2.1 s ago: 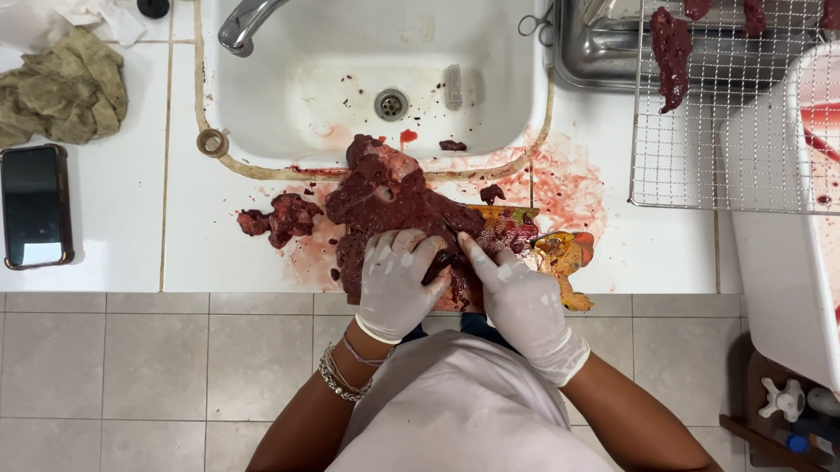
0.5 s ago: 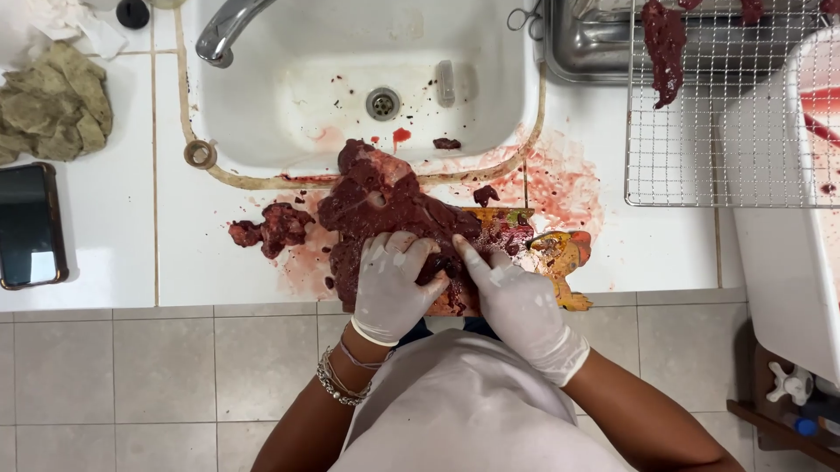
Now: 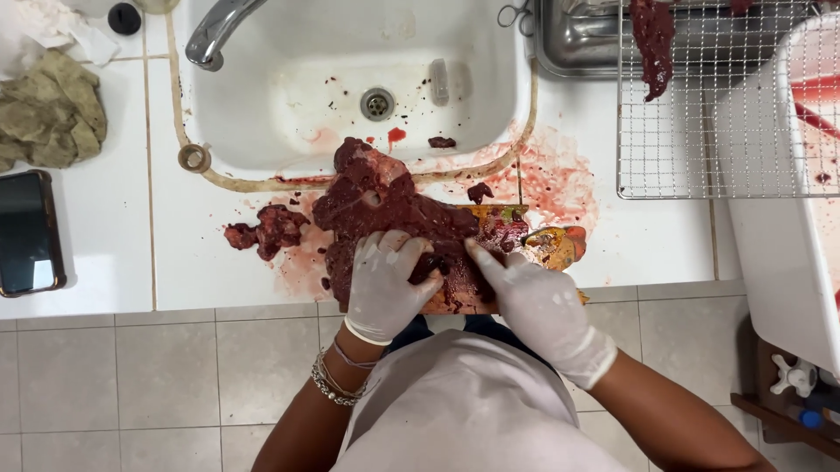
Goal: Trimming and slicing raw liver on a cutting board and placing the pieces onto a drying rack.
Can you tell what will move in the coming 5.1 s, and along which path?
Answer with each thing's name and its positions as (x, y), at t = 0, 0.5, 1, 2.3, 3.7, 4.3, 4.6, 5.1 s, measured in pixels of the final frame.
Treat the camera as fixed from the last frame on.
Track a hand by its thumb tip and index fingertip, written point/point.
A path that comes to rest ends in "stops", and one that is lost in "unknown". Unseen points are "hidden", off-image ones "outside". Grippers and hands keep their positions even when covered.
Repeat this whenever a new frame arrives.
small kitchen knife: (465, 244) (518, 273) (494, 256) (491, 259) (488, 254) (493, 252) (472, 229) (461, 225)
large chunk of raw liver: (383, 216) (392, 237) (394, 237) (404, 242) stops
left hand: (435, 274)/(426, 250) (445, 235)/(442, 207) (443, 202)/(437, 198) (470, 227)/(473, 214) (481, 217)/(482, 205) (491, 219)/(482, 203) (494, 217)/(487, 204) (496, 218)/(496, 208)
right hand: (506, 278)/(476, 249) (553, 301)/(528, 281) (543, 288)/(511, 268) (532, 295)/(504, 272) (536, 297)/(497, 265) (540, 297)/(504, 264) (501, 268)/(475, 235) (487, 267)/(463, 230)

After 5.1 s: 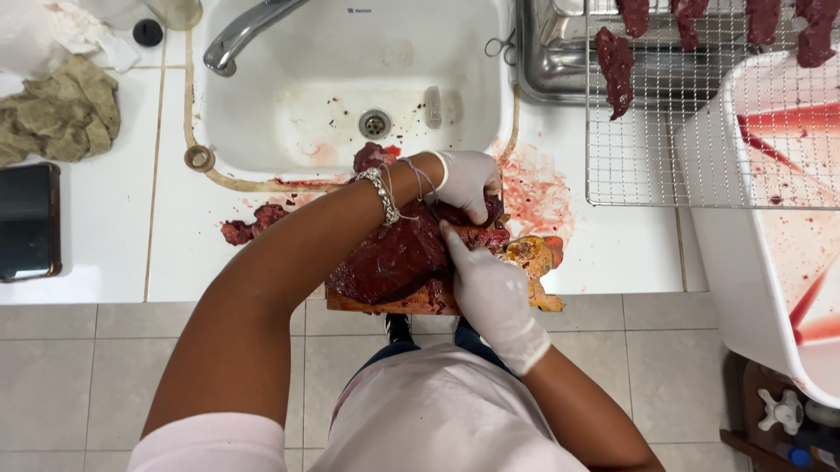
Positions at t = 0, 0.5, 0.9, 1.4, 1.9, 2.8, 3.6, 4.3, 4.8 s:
small kitchen knife: (442, 224) (453, 238) (463, 232) (476, 243) (466, 225) (475, 227) (556, 256) stops
large chunk of raw liver: (391, 236) (394, 236) (400, 234) (410, 237) (414, 241) (424, 238) (395, 226) stops
small slice of raw liver: hidden hidden (482, 193) (489, 182) (494, 186) (493, 175) (499, 237) (489, 229) (488, 243)
left hand: (476, 221)/(477, 213) (483, 217)/(483, 209) (490, 202)/(489, 192) (497, 195)/(485, 186) (511, 204)/(502, 191) (512, 186)/(511, 168) (502, 245)/(500, 226) (494, 233)/(494, 208) (510, 299)/(514, 285)
right hand: (466, 265)/(444, 229) (479, 278)/(453, 242) (496, 271)/(465, 237) (510, 278)/(480, 244) (488, 268)/(469, 230) (513, 268)/(481, 232) (587, 293)/(562, 257) (584, 292)/(568, 266) (586, 298)/(566, 260)

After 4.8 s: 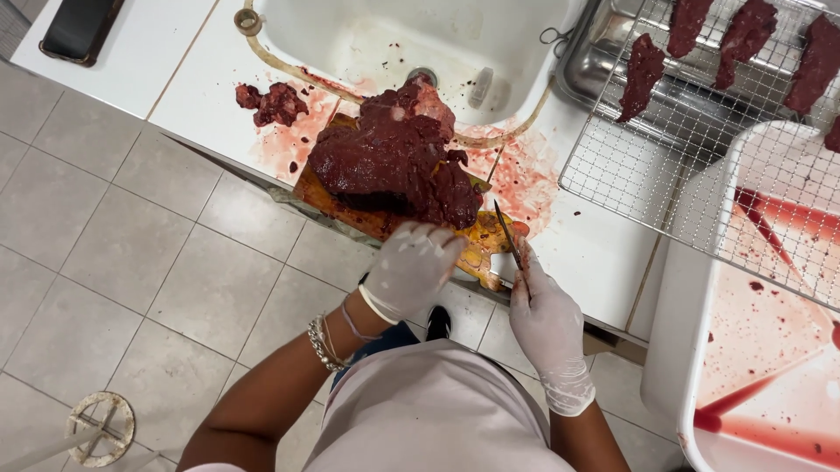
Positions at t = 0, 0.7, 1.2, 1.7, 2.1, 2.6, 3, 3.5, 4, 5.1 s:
small kitchen knife: (509, 237) (539, 255) (532, 253) (529, 265) (533, 261) (489, 239) (484, 226) (479, 222) (473, 216) (485, 238)
small slice of raw liver: (455, 194) (477, 222) (477, 218) (484, 223) (481, 218) (464, 218) (462, 221) stops
left hand: (453, 255)/(462, 243) (465, 214)/(475, 214) (474, 219)/(463, 211) (464, 225)/(473, 215) (500, 213)/(480, 175) (454, 237)/(457, 216) (463, 218)/(455, 200) (457, 218)/(449, 200) (453, 215)/(443, 196) (450, 214)/(437, 196)
right hand: (519, 280)/(519, 241) (548, 292)/(550, 255) (543, 294)/(547, 256) (541, 308)/(541, 270) (544, 308)/(546, 266) (504, 284)/(501, 239) (503, 259)/(496, 226) (501, 257)/(491, 229) (492, 240)/(480, 217) (500, 272)/(489, 245)

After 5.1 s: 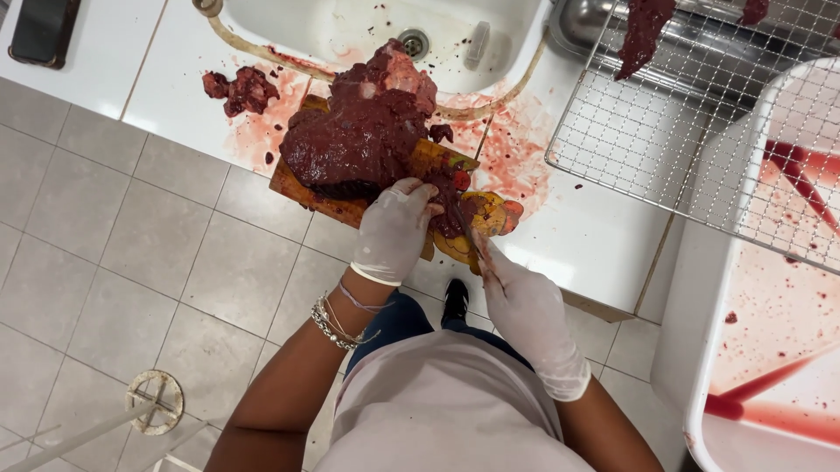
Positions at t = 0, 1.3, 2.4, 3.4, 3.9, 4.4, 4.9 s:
small kitchen knife: (470, 229) (472, 259) (435, 238) (440, 219) (437, 225) (453, 242) (438, 213)
left hand: (440, 200)/(425, 180) (437, 204)/(418, 192) (418, 205)/(412, 207) (429, 203)/(422, 205) (426, 199)/(417, 200) (418, 197)/(418, 196) (426, 197)/(419, 189)
right hand: (486, 267)/(475, 235) (495, 311)/(487, 266) (441, 292)/(443, 240) (440, 278)/(443, 224) (443, 285)/(442, 233) (460, 299)/(461, 250) (445, 265)/(439, 217)

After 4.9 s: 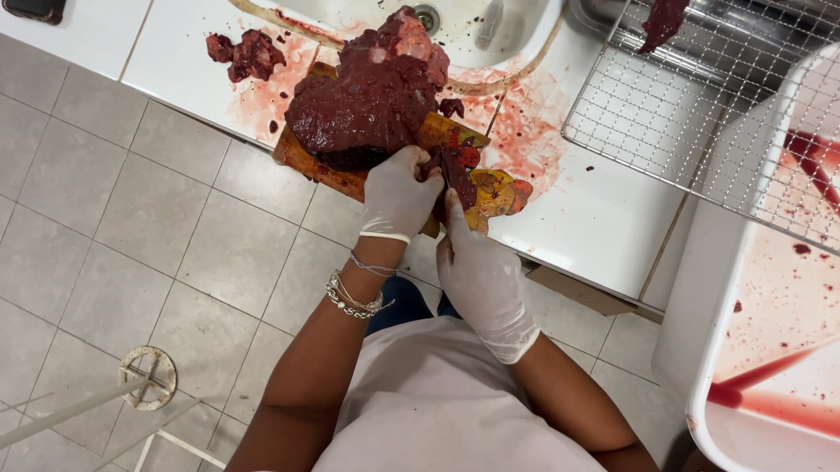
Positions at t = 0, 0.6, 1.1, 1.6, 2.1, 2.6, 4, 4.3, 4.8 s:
small kitchen knife: (448, 185) (445, 177) (458, 224) (466, 217) (476, 218) (474, 223) (486, 227) (487, 220) (488, 231)
small slice of raw liver: (457, 177) (456, 173) (455, 180) (458, 179) (462, 184) (462, 183) (472, 191) stops
left hand: (436, 169)/(428, 162) (435, 173)/(425, 163) (431, 217)/(442, 204) (445, 207)/(446, 195) (445, 207)/(445, 199) (457, 206)/(459, 199) (458, 194)/(459, 188) (461, 201)/(459, 186) (453, 211)/(445, 191)
right hand: (453, 238)/(448, 188) (448, 228)/(446, 181) (468, 278)/(466, 233) (483, 268)/(468, 229) (501, 268)/(484, 231) (499, 270)/(479, 238) (520, 261)/(504, 246) (516, 257)/(506, 239) (526, 272)/(509, 253)

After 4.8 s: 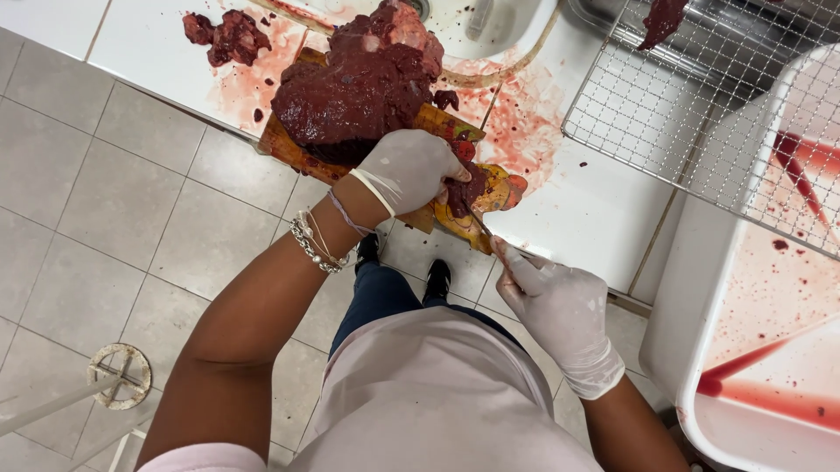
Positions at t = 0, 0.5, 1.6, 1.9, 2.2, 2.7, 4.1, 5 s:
small kitchen knife: (483, 228) (486, 220) (485, 223) (478, 223) (478, 219) (479, 220) (497, 207) (481, 209)
small slice of raw liver: (465, 187) (464, 175) (467, 179) (467, 183) (468, 184) (469, 183) (469, 176) (467, 170)
left hand: (446, 207)/(437, 187) (458, 203)/(453, 194) (450, 197)/(450, 190) (447, 193)/(445, 184) (454, 218)/(446, 173) (457, 222)/(450, 170) (448, 198)/(450, 175) (458, 201)/(464, 190)
right hand: (521, 270)/(504, 251) (518, 256)/(498, 233) (519, 260)/(507, 242) (513, 259)/(502, 244) (503, 261)/(499, 234) (509, 259)/(498, 241) (529, 244)/(510, 224) (506, 241)/(491, 221)

